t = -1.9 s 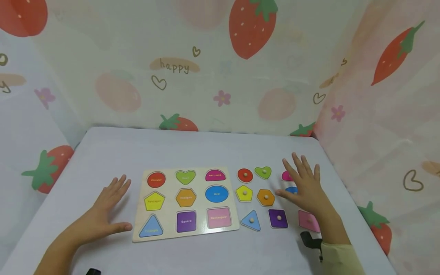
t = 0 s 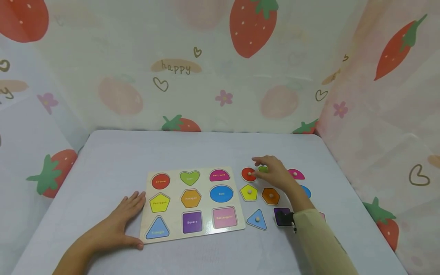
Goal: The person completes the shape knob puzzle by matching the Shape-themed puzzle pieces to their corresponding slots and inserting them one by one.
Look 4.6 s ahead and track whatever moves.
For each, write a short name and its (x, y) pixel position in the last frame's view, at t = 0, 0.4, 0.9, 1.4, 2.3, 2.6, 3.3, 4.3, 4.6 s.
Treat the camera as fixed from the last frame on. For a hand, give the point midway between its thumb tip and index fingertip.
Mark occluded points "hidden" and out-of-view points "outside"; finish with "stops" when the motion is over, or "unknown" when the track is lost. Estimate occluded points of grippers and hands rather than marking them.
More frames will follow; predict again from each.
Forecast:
red circle puzzle piece: (249, 174) (249, 174) (249, 175) (246, 167) (206, 161) (189, 164) (163, 176) (160, 182) (161, 180)
right hand: (247, 165) (243, 168) (243, 172) (241, 165) (204, 160) (189, 162) (164, 171) (162, 176) (166, 175)

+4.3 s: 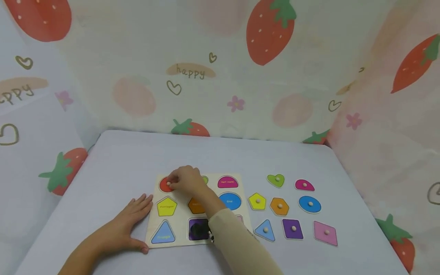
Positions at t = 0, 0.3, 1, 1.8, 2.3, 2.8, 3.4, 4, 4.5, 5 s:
green heart puzzle piece: (276, 180) (276, 180) (276, 180) (276, 180) (275, 180) (275, 180) (265, 173) (236, 171) (213, 171) (201, 178)
right hand: (169, 179) (174, 179) (223, 174) (265, 169) (267, 175) (270, 176) (259, 170) (233, 167) (212, 168) (201, 174)

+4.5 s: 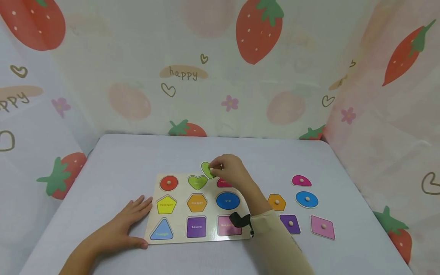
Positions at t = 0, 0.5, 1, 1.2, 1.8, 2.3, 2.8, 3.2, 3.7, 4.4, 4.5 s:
green heart puzzle piece: (209, 170) (198, 177) (196, 182) stops
right hand: (209, 167) (198, 173) (195, 177) (195, 177) (195, 178) (198, 177) (218, 180) (232, 179) (271, 161) (293, 175) (293, 177)

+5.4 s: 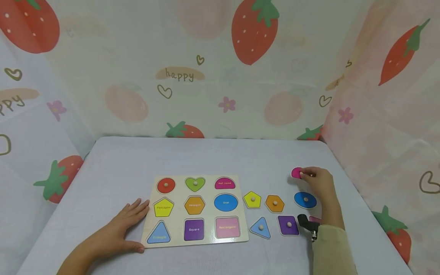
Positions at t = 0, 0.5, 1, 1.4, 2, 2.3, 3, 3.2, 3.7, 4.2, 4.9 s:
magenta semicircle puzzle piece: (300, 173) (291, 160) (255, 159) (232, 164) (224, 177) (224, 181) stops
right hand: (293, 170) (285, 158) (253, 158) (231, 162) (222, 173) (222, 176) (221, 179) (221, 179) (222, 178) (232, 182) (240, 193)

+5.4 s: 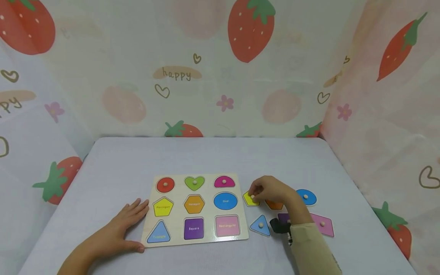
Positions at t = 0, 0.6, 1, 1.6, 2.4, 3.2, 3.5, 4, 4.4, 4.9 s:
yellow pentagon puzzle piece: (252, 199) (251, 196) (240, 178) (203, 184) (167, 195) (161, 208) stops
right hand: (246, 193) (246, 191) (236, 175) (201, 180) (169, 191) (162, 199) (162, 199) (162, 200) (166, 196) (201, 184)

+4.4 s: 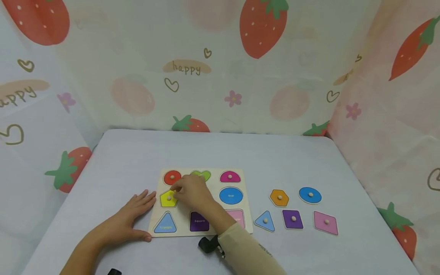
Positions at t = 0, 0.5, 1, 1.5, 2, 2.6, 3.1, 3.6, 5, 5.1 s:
orange hexagon puzzle piece: (279, 198) (279, 198) (279, 198) (279, 198) (280, 198) (281, 199) (277, 195) (257, 185) (199, 195) (199, 196)
right hand: (173, 188) (208, 178) (258, 181) (267, 185) (269, 192) (272, 195) (268, 191) (250, 181) (198, 192) (198, 193)

